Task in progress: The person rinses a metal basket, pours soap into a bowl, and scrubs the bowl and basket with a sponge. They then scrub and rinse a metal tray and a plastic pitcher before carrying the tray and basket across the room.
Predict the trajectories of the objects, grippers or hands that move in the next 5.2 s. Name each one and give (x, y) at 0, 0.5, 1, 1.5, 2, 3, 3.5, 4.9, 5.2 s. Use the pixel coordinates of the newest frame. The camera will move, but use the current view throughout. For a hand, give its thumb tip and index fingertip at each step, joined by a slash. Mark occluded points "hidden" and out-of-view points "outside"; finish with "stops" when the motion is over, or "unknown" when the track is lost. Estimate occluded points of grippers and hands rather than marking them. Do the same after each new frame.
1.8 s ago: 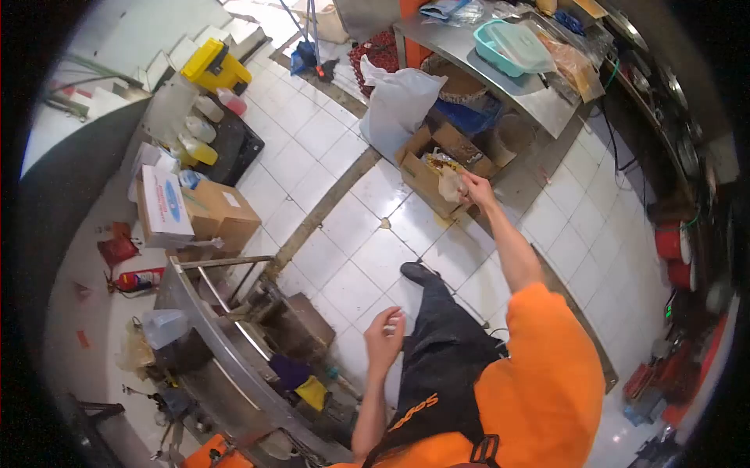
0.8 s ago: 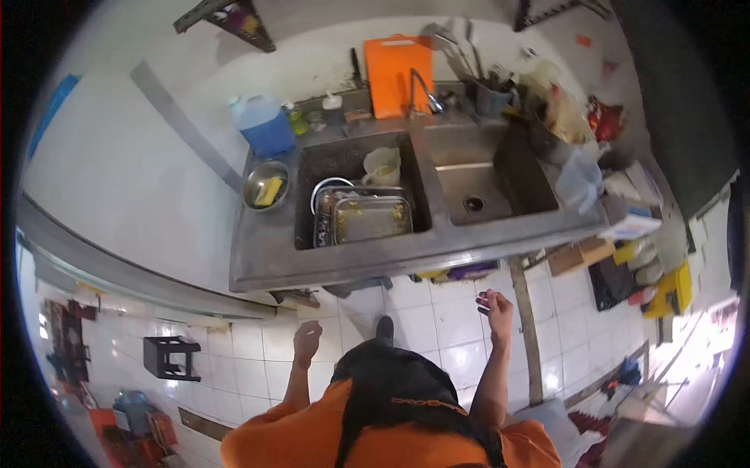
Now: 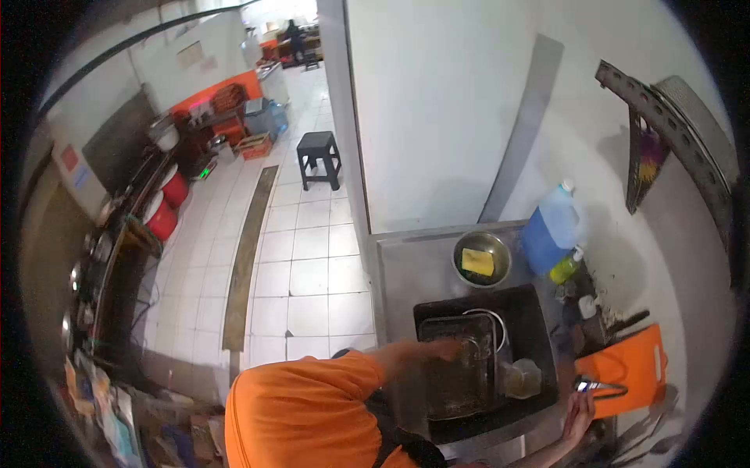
wire mesh basket: (451, 377) (451, 377) (451, 377) (451, 377) (493, 383) (490, 375) (503, 366) (505, 353) (506, 367)
left hand: (454, 357)/(465, 340) (470, 370)/(476, 360) (520, 395)/(522, 397) (541, 375)/(555, 377) (541, 370)/(543, 374) (524, 333)/(524, 344) (502, 349)/(509, 349) (525, 379)/(530, 378) (507, 385)/(510, 384)
right hand: (585, 396)/(585, 389) (578, 388)/(580, 384) (584, 401)/(588, 392) (549, 394)/(567, 378) (518, 389)/(541, 385) (547, 388)/(544, 381) (548, 397)/(548, 383) (537, 394)/(533, 383) (541, 405)/(533, 394)

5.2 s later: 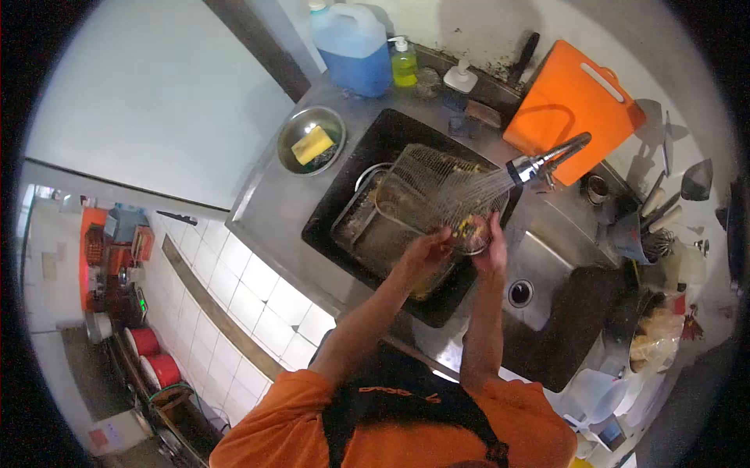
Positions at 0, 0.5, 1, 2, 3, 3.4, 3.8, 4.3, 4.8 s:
wire mesh basket: (439, 199) (424, 220) (417, 249) stops
round steel bowl: (312, 140) (312, 140) (312, 140) (312, 140) (270, 191) (270, 200) (267, 195) (286, 142) (295, 145)
yellow sponge: (312, 145) (312, 145) (314, 139) (329, 137) (251, 192) stops
blue soap jug: (352, 50) (352, 50) (352, 50) (344, 50) (326, 110) (331, 117) (325, 112) (334, 48) (336, 52)
left hand: (439, 228)/(446, 222) (381, 230)/(387, 226) (313, 148)/(309, 124) (323, 149)/(323, 127) (251, 212)/(247, 197) (249, 220)/(246, 208) (248, 214)/(245, 201) (270, 168)/(271, 156) (276, 171)/(276, 165)
right hand: (498, 217)/(479, 211) (478, 216)/(482, 208) (401, 109)/(400, 102) (304, 21)/(334, 9) (285, 152)/(291, 135) (294, 173)/(295, 150) (286, 158)/(289, 134) (307, 14)/(325, 8) (299, 19)/(302, 9)

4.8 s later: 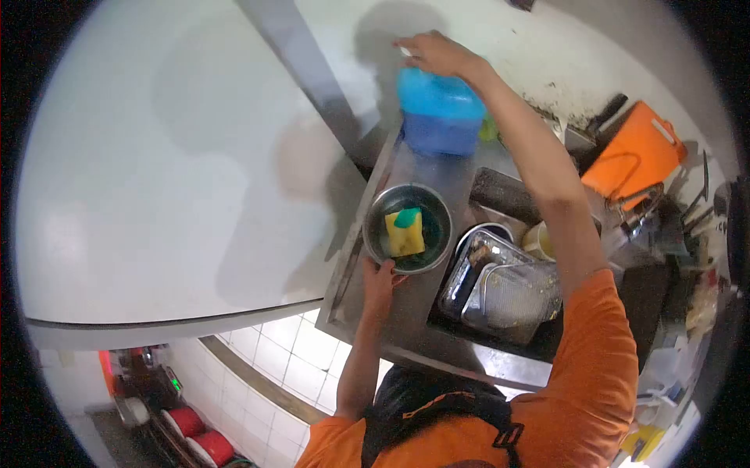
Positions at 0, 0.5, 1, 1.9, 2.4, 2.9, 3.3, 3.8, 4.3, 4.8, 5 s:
round steel bowl: (408, 228) (495, 250) (592, 266) (592, 268) (588, 262) (589, 265) (588, 264) (592, 261) stops
yellow sponge: (404, 232) (404, 232) (404, 232) (571, 259) (581, 252) (573, 253) (572, 264) (571, 261) (569, 260) (569, 255) (565, 254)
left hand: (393, 263)/(380, 252) (476, 275)/(473, 262) (573, 281)/(573, 270) (576, 287)/(577, 275) (571, 281)/(571, 270) (572, 283)/(572, 274) (571, 284)/(571, 274) (574, 279)/(575, 271) stops
right hand: (403, 63)/(398, 48) (579, 178)/(588, 166) (647, 231)/(641, 219) (586, 264)/(584, 254) (592, 267)/(591, 247) (575, 271)/(583, 251) (583, 269)/(594, 253) (576, 278)/(589, 257) (577, 280)/(585, 249) (585, 266)/(581, 251) (586, 265)/(584, 247)

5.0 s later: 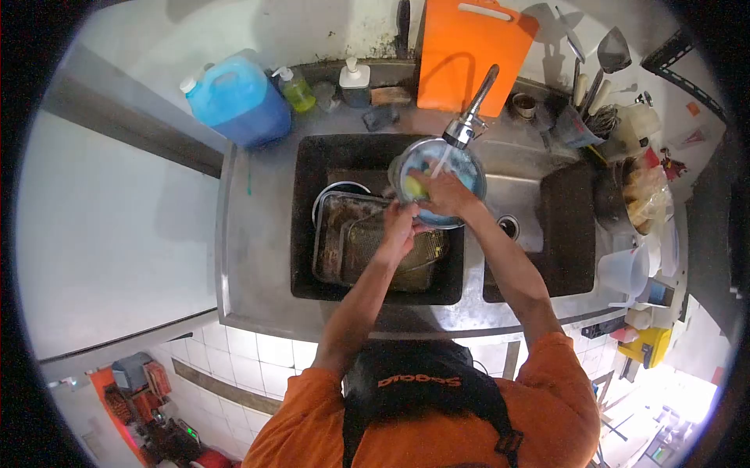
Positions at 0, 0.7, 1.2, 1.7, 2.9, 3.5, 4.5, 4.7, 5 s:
round steel bowl: (439, 183) (440, 182) (440, 182) (442, 183) (439, 186) (420, 186) (247, 232) stops
yellow sponge: (415, 186) (417, 189) (421, 186) (425, 183) (412, 192) (500, 172) (457, 194) (476, 161) (474, 147)
left hand: (417, 207)/(418, 196) (415, 208)/(418, 198) (416, 206)/(417, 195) (419, 206)/(420, 194) (414, 205)/(417, 197) (397, 214)/(398, 203) (300, 261)/(295, 256) (400, 229)/(387, 209) (415, 241)/(403, 210)
right hand: (425, 189)/(417, 172) (429, 196)/(426, 178) (431, 186)/(435, 179) (435, 187)/(430, 167) (425, 195)/(415, 177) (496, 167)/(494, 162) (454, 185)/(456, 175) (482, 138)/(475, 134) (470, 129)/(462, 125)

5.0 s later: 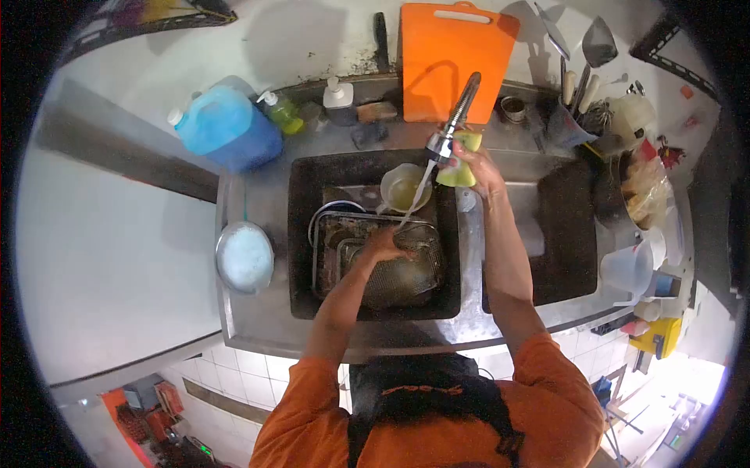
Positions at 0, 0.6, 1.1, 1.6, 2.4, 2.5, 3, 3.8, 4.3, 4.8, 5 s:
wire mesh basket: (389, 269) (391, 226) (379, 228) (345, 225) (340, 226) (345, 230) (361, 245) (326, 210) (336, 203) (329, 192) (321, 197)
yellow sponge: (459, 161) (452, 162) (387, 213) (375, 255) (338, 228) (349, 249) (345, 207) (371, 275) (432, 196) (357, 218) (369, 193)
left hand: (411, 256)/(398, 226) (381, 231)/(392, 221) (351, 214)/(371, 206) (317, 214)/(337, 206) (306, 211)/(327, 204) (309, 213)/(329, 208) (337, 214)/(352, 213) (294, 198)/(310, 194) (277, 220)/(283, 205) (299, 220)/(315, 204) (315, 230)/(321, 208)
right hand: (454, 142)/(446, 138) (456, 142)/(434, 126) (399, 215)/(398, 190) (380, 244)/(361, 224) (367, 233)/(344, 223) (370, 240)/(348, 234) (372, 236)/(352, 226) (388, 281)/(368, 276) (430, 215)/(421, 204) (350, 221)/(360, 208) (364, 206)/(365, 197)

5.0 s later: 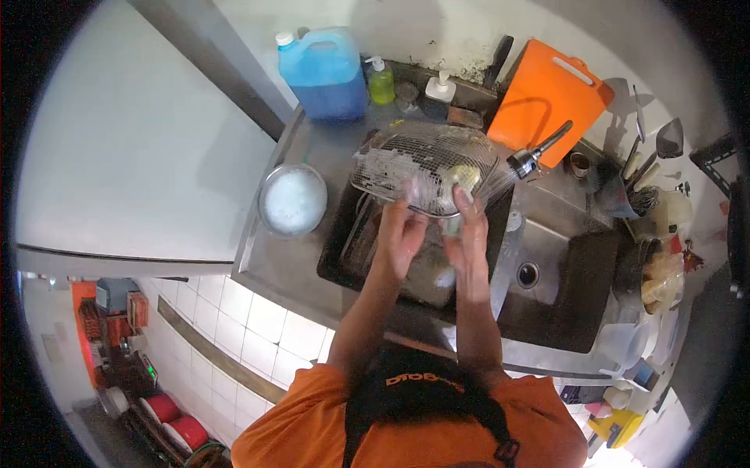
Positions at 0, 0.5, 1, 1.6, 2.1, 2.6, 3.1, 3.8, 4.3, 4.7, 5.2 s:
wire mesh basket: (423, 168) (435, 172) (431, 177) (429, 183) (419, 187) (422, 188) (429, 190) (373, 201) (393, 199) (407, 195) (414, 208)
yellow sponge: (462, 184) (473, 191) (447, 215) (483, 209) (423, 231) (419, 219) (424, 229) (452, 216) (450, 228) (440, 227) (435, 175)
left hand: (404, 196)/(413, 179) (411, 197)/(417, 179) (403, 197)/(411, 182) (381, 199)/(394, 191) (384, 226)/(389, 212) (367, 232)/(372, 217) (375, 236)/(376, 215) (361, 224)/(367, 211) (379, 210)/(386, 203) (380, 209)/(385, 195) (399, 207)/(405, 193)
right hand: (456, 193)/(454, 186) (463, 195)/(457, 191) (435, 212)/(439, 202) (483, 210)/(475, 199) (424, 233)/(421, 222) (415, 228)/(419, 219) (418, 235)/(420, 220) (453, 225)/(462, 207) (453, 250)/(446, 231) (447, 242)/(439, 224) (417, 238)/(406, 226)

